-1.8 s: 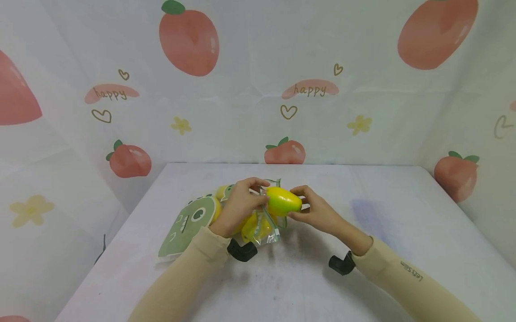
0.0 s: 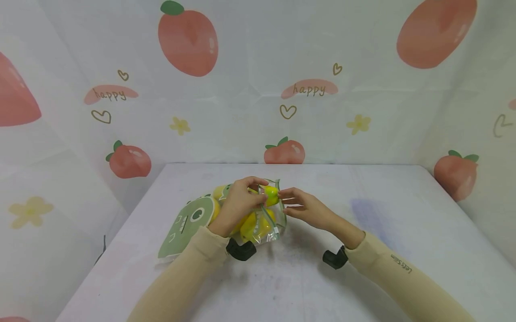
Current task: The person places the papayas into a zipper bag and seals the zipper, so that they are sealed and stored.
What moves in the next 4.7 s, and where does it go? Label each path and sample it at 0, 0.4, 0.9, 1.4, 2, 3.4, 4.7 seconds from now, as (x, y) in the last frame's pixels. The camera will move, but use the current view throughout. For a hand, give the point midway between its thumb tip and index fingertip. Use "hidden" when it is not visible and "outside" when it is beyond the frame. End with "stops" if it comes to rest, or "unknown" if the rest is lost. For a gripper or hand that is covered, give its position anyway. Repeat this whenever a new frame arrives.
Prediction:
left hand: (266, 192) (266, 192) (266, 192) (265, 192) (265, 193) (268, 195) (259, 268)
right hand: (279, 204) (279, 203) (276, 203) (279, 201) (285, 215) (271, 240) (273, 239)

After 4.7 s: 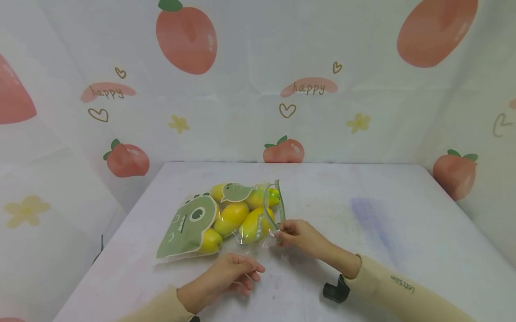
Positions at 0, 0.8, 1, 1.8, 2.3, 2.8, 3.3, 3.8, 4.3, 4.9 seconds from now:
clear zipper bag with green dinosaur print: (223, 220) (224, 220) (224, 219) (223, 219) (222, 218) (222, 219) (222, 219) (228, 220) (233, 220) (235, 222)
left hand: (259, 268) (255, 247) (254, 247) (261, 245) (260, 242) (266, 243) (267, 246) (272, 250) (276, 261) (278, 265)
right hand: (272, 239) (276, 242) (276, 244) (274, 242) (271, 235) (272, 239) (272, 229) (278, 204) (286, 185) (287, 185)

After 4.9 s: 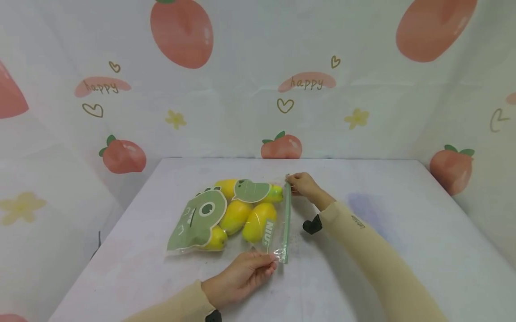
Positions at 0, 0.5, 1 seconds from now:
left hand: (275, 261) (271, 272) (214, 201)
right hand: (284, 181) (288, 185) (286, 205)

